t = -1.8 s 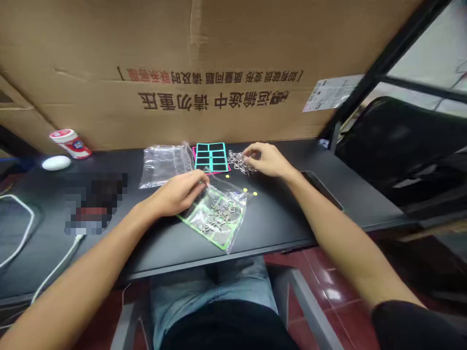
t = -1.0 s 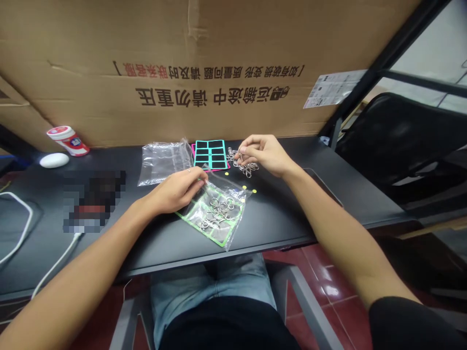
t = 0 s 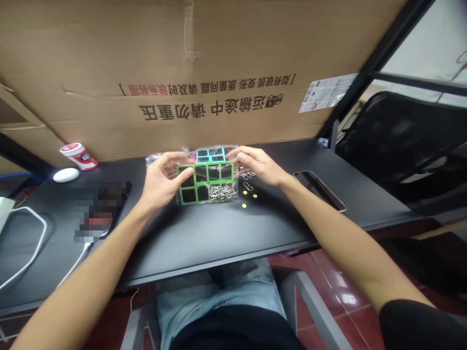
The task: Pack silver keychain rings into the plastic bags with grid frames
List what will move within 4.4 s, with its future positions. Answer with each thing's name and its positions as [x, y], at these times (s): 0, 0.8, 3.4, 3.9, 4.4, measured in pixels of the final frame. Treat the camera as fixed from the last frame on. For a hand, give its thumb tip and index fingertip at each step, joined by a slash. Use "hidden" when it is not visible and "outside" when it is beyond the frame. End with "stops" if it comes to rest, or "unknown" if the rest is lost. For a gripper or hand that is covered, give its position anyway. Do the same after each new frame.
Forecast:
plastic bag with green grid frame and rings: [208, 182] [221, 194] [276, 156] stops
clear plastic zip bag: [162, 158] [162, 158] [165, 172] [163, 177] [182, 201]
left hand: [198, 170]/[189, 156] [201, 189]/[200, 180] [181, 180]/[186, 176] [185, 177]/[190, 178] [201, 187]/[205, 187]
right hand: [232, 160]/[228, 161] [239, 167]/[236, 169] unknown

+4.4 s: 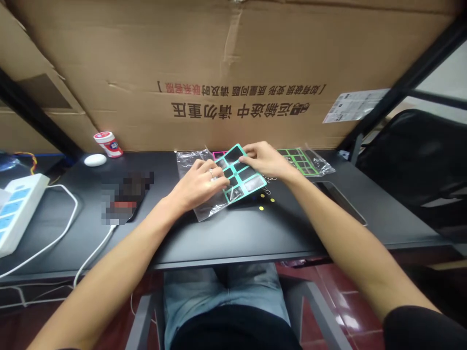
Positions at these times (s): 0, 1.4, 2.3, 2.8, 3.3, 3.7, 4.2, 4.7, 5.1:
teal grid frame: hidden [234, 204] [236, 216] [232, 224] stops
clear plastic zip bag: [210, 193] [239, 211] [240, 213] [238, 220] [237, 217] [232, 216] [235, 220] stops
silver keychain ring: hidden hidden [267, 185] [264, 190] [247, 176] [237, 197] hidden hidden hidden
left hand: [222, 183]/[225, 184] [221, 179]/[226, 180] [222, 185]/[223, 190] [218, 193]/[226, 197] [225, 196]/[225, 198] [223, 190]/[223, 190] stops

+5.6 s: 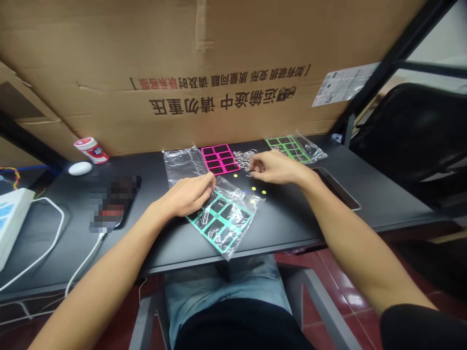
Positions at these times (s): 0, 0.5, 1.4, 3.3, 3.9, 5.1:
silver keychain ring: [248, 174] [236, 170] hidden hidden hidden hidden
right hand: [254, 176]/[253, 175] [237, 173]/[238, 177] [256, 169]/[258, 169] unknown

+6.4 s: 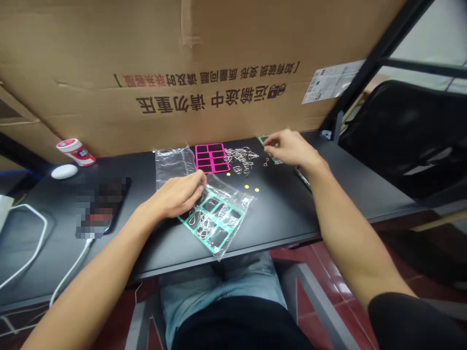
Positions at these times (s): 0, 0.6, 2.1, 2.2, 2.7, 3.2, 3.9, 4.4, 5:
silver keychain ring: [266, 163] [264, 164] [262, 166] [261, 166] [260, 166] [224, 195] hidden hidden hidden
right hand: [263, 151]/[262, 149] [263, 165]/[265, 162] [261, 168]/[269, 161] [260, 169]/[270, 161] [256, 171]/[269, 162] [226, 189]/[228, 184] [247, 179]/[249, 179] [230, 184]/[227, 183] [237, 175]/[233, 169]

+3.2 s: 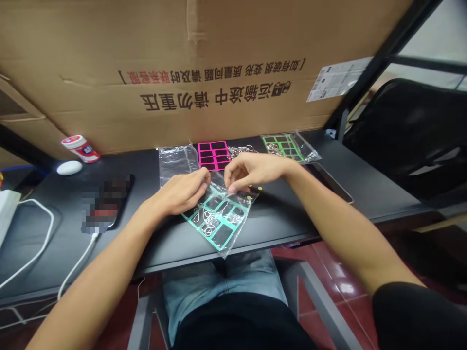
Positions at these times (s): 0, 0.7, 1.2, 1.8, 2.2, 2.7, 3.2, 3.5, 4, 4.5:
right hand: [229, 186]/[231, 181] [250, 177]/[252, 177] [233, 182]/[230, 181] [240, 173]/[236, 167] [235, 168]/[232, 160] [254, 157]/[252, 155] [258, 164]/[251, 164] [255, 153]/[248, 153] [251, 153]/[246, 151] [248, 142]/[248, 140]

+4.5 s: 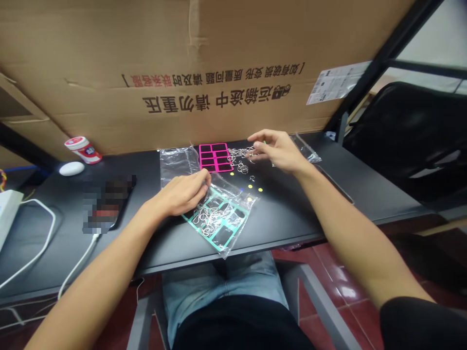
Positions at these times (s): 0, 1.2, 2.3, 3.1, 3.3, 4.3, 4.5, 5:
right hand: [248, 144]/[249, 143] [251, 183]/[254, 182] [246, 170]/[245, 165] [244, 165]/[246, 161] [247, 154]/[250, 151] [253, 142]/[255, 141] [253, 147]/[251, 143] [254, 157]/[253, 157]

